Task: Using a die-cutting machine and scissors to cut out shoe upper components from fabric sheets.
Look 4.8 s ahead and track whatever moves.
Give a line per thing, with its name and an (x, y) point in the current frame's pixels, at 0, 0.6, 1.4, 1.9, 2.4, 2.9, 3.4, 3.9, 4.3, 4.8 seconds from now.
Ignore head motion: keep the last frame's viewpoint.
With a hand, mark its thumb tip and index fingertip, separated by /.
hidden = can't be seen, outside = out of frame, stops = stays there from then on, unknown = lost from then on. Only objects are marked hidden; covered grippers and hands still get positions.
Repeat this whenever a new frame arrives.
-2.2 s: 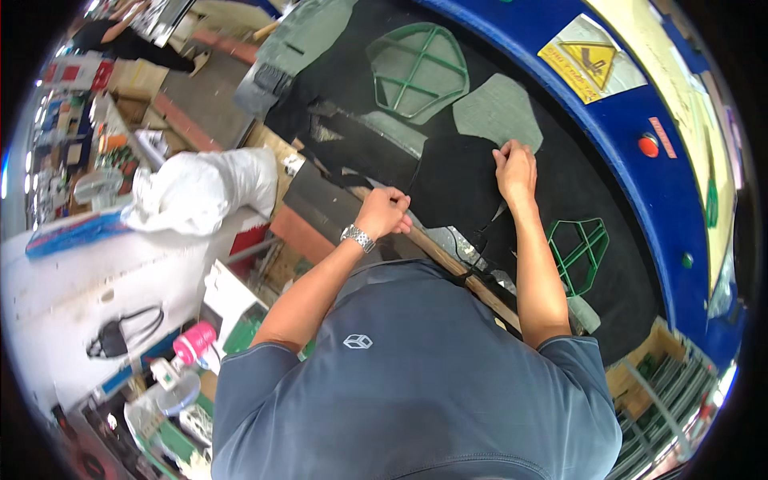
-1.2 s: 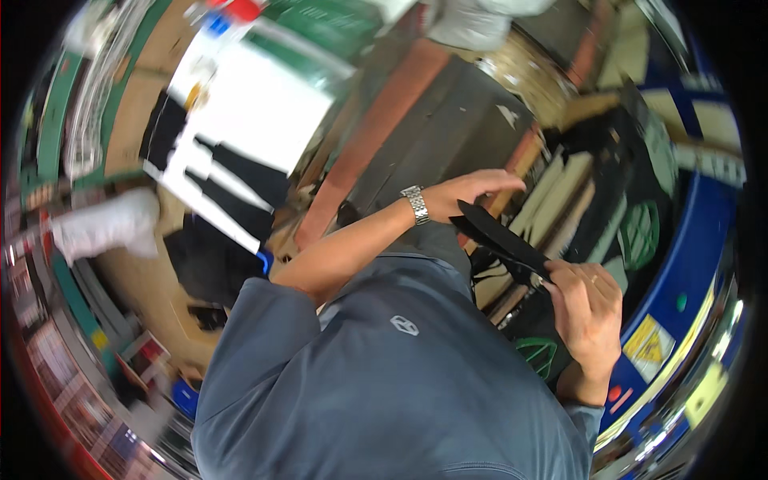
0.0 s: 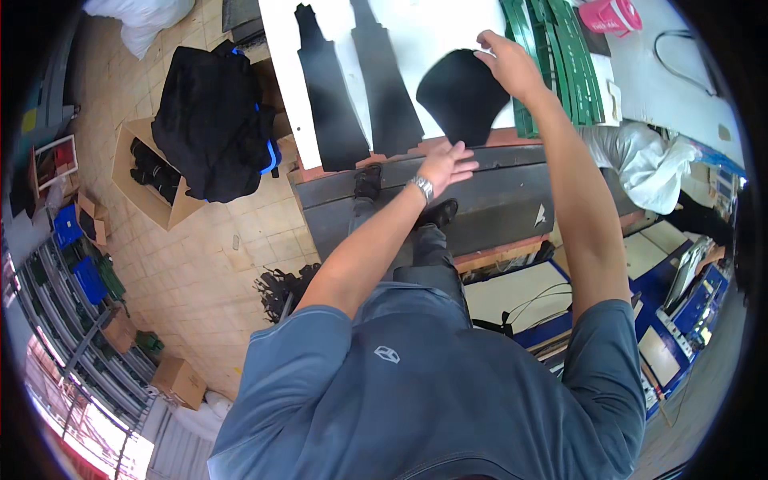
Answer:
green metal cutting die: (469, 416) (469, 416) (465, 409) (467, 418) (493, 415) (492, 407) (492, 407) (496, 408) (497, 418) (497, 418)
green metal cutting die: (569, 373) (569, 373) (569, 373) (569, 373) (569, 373) (569, 373) (569, 373) (569, 373) (569, 373) (563, 388)
left hand: (458, 149)/(459, 149) (457, 213)/(452, 213) (557, 369)/(556, 366) (517, 373)/(512, 372) (522, 392)/(520, 394) (512, 383)/(511, 391) (513, 382)/(511, 389) (519, 382)/(516, 388) (559, 365)/(566, 369) (557, 373)/(561, 374)
right hand: (478, 65)/(482, 56) (469, 307)/(475, 299) (462, 410)/(464, 414) (474, 401)/(466, 413) (496, 393)/(496, 407) (477, 392)/(469, 411) (475, 391)/(467, 407) (477, 390)/(469, 407) (458, 405)/(453, 417) (502, 418)/(498, 425)

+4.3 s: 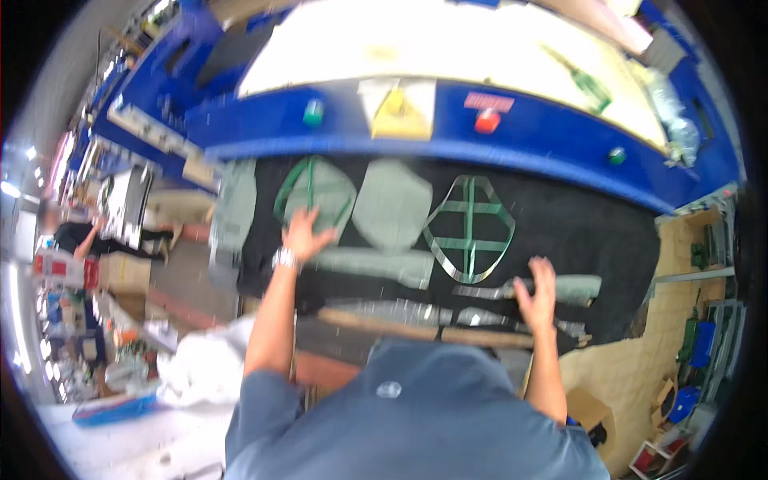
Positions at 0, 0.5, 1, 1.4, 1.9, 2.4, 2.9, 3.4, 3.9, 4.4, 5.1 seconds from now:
green metal cutting die: (313, 197) (329, 211) (481, 249) (545, 242) (547, 232) (538, 230) (539, 230) (534, 234) (536, 236) (536, 232) (549, 195)
cutting board with black fabric sheet: (438, 246) (438, 246) (438, 246) (438, 246) (438, 246) (438, 246) (438, 246) (438, 246) (438, 246) (438, 246) (464, 226)
left hand: (335, 238)/(315, 206) (348, 258)/(337, 243) (452, 306)/(460, 285) (503, 274)/(519, 253) (420, 261)/(417, 238) (425, 271)/(421, 244) (429, 270)/(424, 243) (427, 262)/(421, 240) (428, 263)/(422, 240) (431, 258)/(425, 234) (445, 273)/(445, 254)
right hand: (517, 282)/(530, 261) (474, 268)/(483, 251) (482, 312)/(487, 279) (524, 291)/(533, 282) (523, 265)/(535, 257) (509, 255)/(526, 249) (566, 250)/(580, 244) (569, 259)/(567, 253) (569, 261)/(567, 254) (570, 257)/(568, 249) (609, 173)/(604, 177)

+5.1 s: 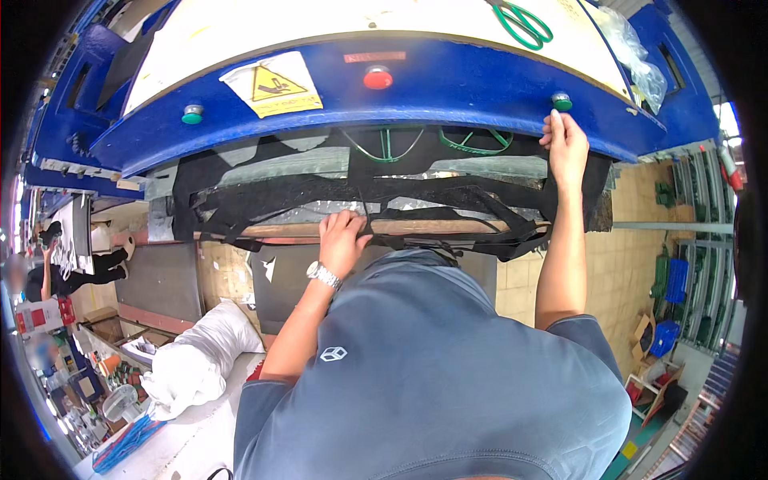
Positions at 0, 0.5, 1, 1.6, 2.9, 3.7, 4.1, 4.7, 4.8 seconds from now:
green metal cutting die: (475, 139) (475, 139) (475, 139) (475, 139) (475, 139) (508, 177) (552, 199) stops
shield-shaped black fabric piece: hidden hidden hidden hidden (235, 230) (274, 222) stops
shield-shaped black fabric piece: hidden hidden hidden hidden (471, 189) (471, 189) (472, 188) (395, 211) (345, 228)
cutting board with black fabric sheet: (384, 186) (382, 160) (378, 142) (373, 176) (382, 215) stops
left hand: (369, 239)/(366, 219) (367, 182)/(363, 167) (371, 176)/(366, 163) (362, 216)/(357, 207) (215, 250)/(222, 237) (420, 168)/(414, 160) (446, 163)/(429, 154) (363, 221)/(356, 207) (322, 253)/(318, 245)
right hand: (551, 113)/(546, 118) (459, 181)/(467, 166) (460, 180)/(462, 165) (432, 228)/(436, 199) (389, 239)/(379, 205) (502, 226)/(499, 214) (534, 228)/(539, 216) (447, 196)/(441, 184) (399, 199)/(397, 191)

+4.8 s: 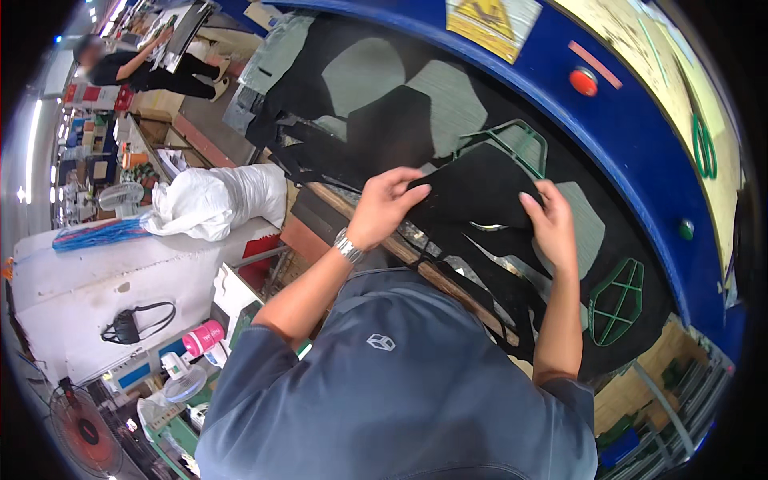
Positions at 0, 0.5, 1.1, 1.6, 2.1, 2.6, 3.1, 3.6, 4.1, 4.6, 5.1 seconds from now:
shield-shaped black fabric piece: (389, 130) (389, 130) (389, 130) (399, 135) (349, 151) (235, 388) (271, 414) (279, 415) (265, 419) (272, 408) (274, 410)
shield-shaped black fabric piece: (475, 188) (341, 142) (359, 130) (384, 132) (282, 168) (189, 449) (253, 455) (266, 448) (259, 452) (269, 439) (269, 439)
left hand: (426, 191)/(426, 181) (314, 122)/(320, 113) (365, 174)/(367, 173) (383, 163)/(375, 178) (334, 146)/(332, 134) (220, 395)/(212, 344) (266, 424)/(245, 401) (282, 434)/(255, 415) (276, 432)/(247, 403) (280, 433)/(253, 413) (280, 434)/(256, 417)
right hand: (521, 199)/(524, 190) (414, 154)/(416, 154) (413, 109)/(425, 103) (417, 99)/(423, 89) (341, 141)/(297, 110) (207, 382)/(195, 381) (239, 408)/(227, 407) (246, 413)/(240, 410) (246, 435)/(240, 439) (233, 418)/(232, 416) (239, 420)/(237, 419)

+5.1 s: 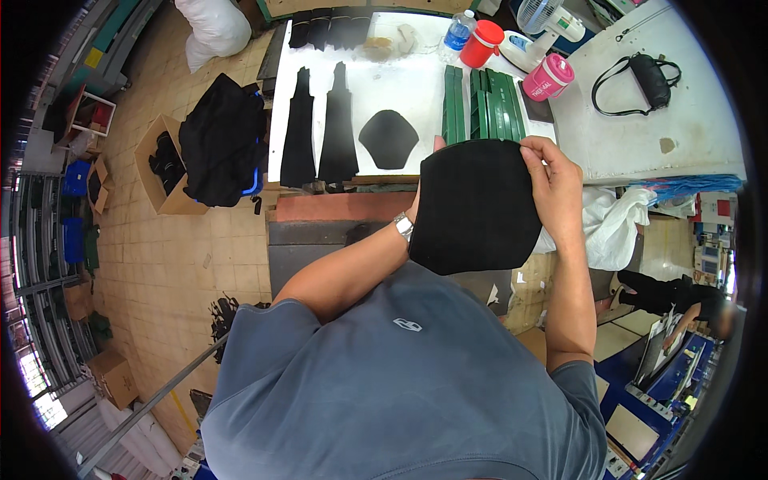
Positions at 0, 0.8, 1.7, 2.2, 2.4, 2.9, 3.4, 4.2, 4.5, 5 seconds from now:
shield-shaped black fabric piece: (475, 206) (458, 221) (382, 151) (320, 154) (297, 155) (297, 160) (295, 161) (295, 160) (293, 154) (293, 154)
shield-shaped black fabric piece: (475, 206) (458, 221) (382, 151) (320, 154) (297, 154) (297, 160) (295, 161) (295, 160) (293, 154) (293, 154)
left hand: (435, 135)/(492, 153) (395, 180)/(450, 182) (371, 173)/(375, 169) (314, 182)/(313, 180) (291, 183)/(289, 184) (295, 189)/(293, 194) (295, 191)/(292, 197) (295, 192)/(291, 198) (284, 175)/(283, 180) (192, 115)/(216, 94)
right hand: (525, 151)/(525, 144) (497, 175)/(499, 174) (399, 124)/(403, 121) (324, 127)/(329, 124) (297, 127)/(302, 124) (297, 132)/(301, 129) (298, 133)/(302, 129) (297, 134)/(301, 130) (301, 131)/(306, 125) (306, 124)/(311, 121)

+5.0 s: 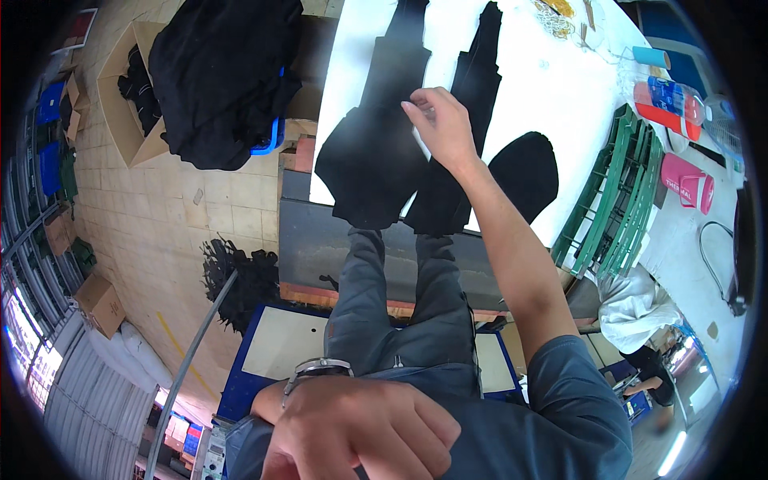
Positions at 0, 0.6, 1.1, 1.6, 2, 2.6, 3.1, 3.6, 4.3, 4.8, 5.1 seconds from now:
stack of long black fabric strips: (469, 114) (469, 114) (447, 136) (449, 149) (450, 136) (496, 140) (608, 195) (556, 162) (533, 152) stops
left hand: outside (414, 250)/(434, 214) (414, 222)/(405, 219) (424, 221)/(421, 223) (432, 222)/(415, 221) (488, 187)/(470, 114) (507, 256)/(499, 234) (523, 232)/(516, 220) (511, 213)/(499, 218) (493, 215)/(472, 212) (495, 200)/(477, 201)
right hand: (408, 107)/(417, 100) (555, 151)/(563, 144) (474, 74)/(494, 69) (460, 68)/(485, 56) (467, 49)/(467, 43) (521, 124)/(527, 75) (638, 213)/(648, 144) (609, 97)/(600, 74) (565, 50)/(565, 39) (555, 189)/(559, 185) (530, 217)/(529, 216)

